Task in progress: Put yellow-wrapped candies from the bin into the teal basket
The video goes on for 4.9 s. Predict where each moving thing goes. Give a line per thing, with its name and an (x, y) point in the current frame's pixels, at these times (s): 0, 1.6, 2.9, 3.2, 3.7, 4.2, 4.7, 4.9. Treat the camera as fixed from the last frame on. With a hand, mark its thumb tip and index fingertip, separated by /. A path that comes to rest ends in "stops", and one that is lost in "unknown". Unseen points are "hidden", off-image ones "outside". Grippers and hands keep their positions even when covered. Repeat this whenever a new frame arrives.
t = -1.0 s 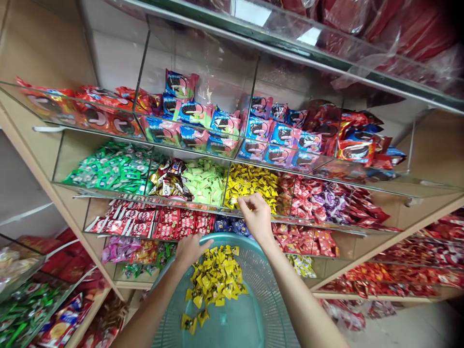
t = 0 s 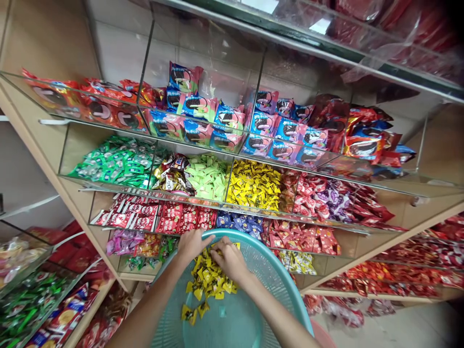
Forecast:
yellow-wrapped candy: hidden hidden (233, 195) (234, 195) (233, 209) (216, 265) (212, 265) hidden
right hand: (213, 252)/(212, 252) (181, 338)/(179, 316) (232, 195)/(232, 202) (234, 193)/(234, 201) (239, 213)/(236, 217) (217, 267)/(220, 271) (216, 265)/(216, 270) (215, 250)/(220, 258)

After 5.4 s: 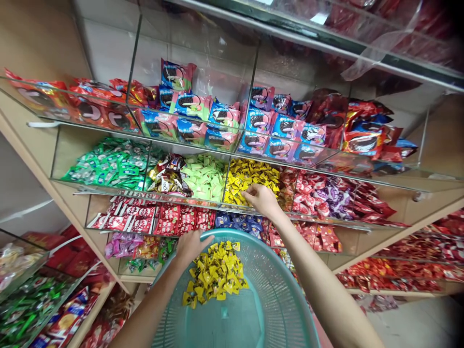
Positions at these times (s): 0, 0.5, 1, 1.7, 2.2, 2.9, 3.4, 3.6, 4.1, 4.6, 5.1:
yellow-wrapped candy: hidden hidden (245, 195) (219, 249) (216, 258) hidden hidden hidden hidden hidden hidden
right hand: (240, 193)/(245, 198) (236, 200)/(244, 204) (246, 192)/(247, 200) (222, 249)/(228, 257) (216, 256)/(222, 264) (217, 238)/(217, 244) (231, 192)/(235, 204) (227, 194)/(234, 202) (229, 199)/(231, 203) (233, 191)/(235, 198) (233, 199)/(230, 198)

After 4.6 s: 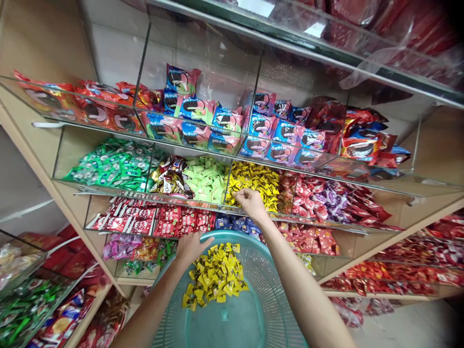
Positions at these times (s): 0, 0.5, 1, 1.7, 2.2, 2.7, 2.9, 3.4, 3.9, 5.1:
yellow-wrapped candy: (235, 197) (232, 200) (237, 195) (225, 222) (211, 257) (208, 264) hidden hidden hidden hidden
right hand: (234, 194)/(236, 200) (234, 201)/(231, 200) (238, 192)/(238, 194) (232, 218)/(230, 221) (208, 262)/(214, 264) (206, 265)/(211, 268) (208, 258)/(213, 263) (227, 213)/(228, 221) (240, 199)/(242, 200) (238, 200)/(244, 206)

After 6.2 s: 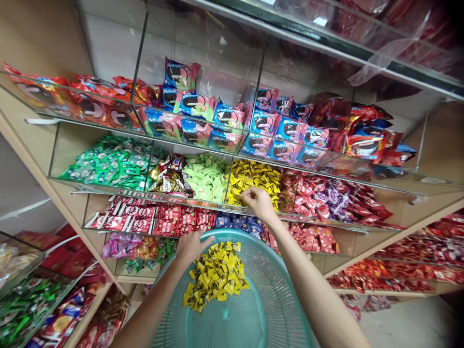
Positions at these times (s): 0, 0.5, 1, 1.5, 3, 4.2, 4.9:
teal plastic basket: (229, 306) (229, 307) (227, 308) (226, 309) (227, 319) stops
yellow-wrapped candy: (241, 197) (245, 198) (222, 236) (224, 256) hidden hidden hidden
right hand: (241, 195)/(243, 199) (249, 195)/(249, 196) (230, 232)/(230, 234) (224, 254)/(227, 257) (203, 272)/(200, 272) (219, 253)/(213, 242) (219, 248)/(215, 240)

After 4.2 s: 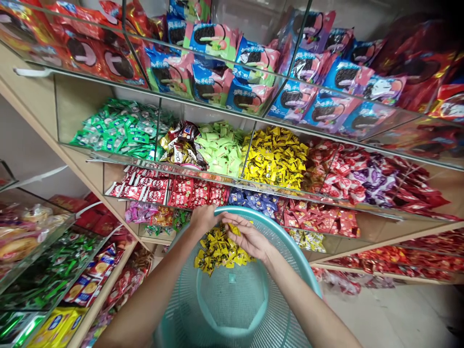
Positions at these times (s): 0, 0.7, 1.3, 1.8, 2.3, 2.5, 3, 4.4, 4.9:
right hand: (232, 227)/(226, 216) (231, 222)/(227, 215) (225, 232)/(216, 228) (232, 228)/(224, 226) (212, 259)/(209, 258) (208, 266)/(204, 254) (220, 262)/(205, 250) (210, 253)/(207, 233) (214, 246)/(212, 231)

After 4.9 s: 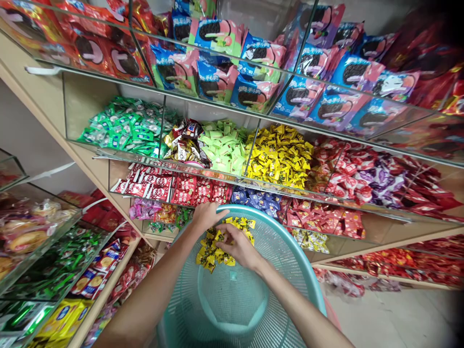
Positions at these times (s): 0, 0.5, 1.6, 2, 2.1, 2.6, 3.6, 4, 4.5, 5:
right hand: (217, 243)/(214, 228) (202, 257)/(200, 254) (208, 254)/(208, 257) (215, 244)/(219, 247) (216, 243)/(221, 246) (221, 242)/(218, 235) (221, 236)/(219, 231) (213, 250)/(204, 247) (238, 233)/(231, 229) (238, 244)/(229, 238)

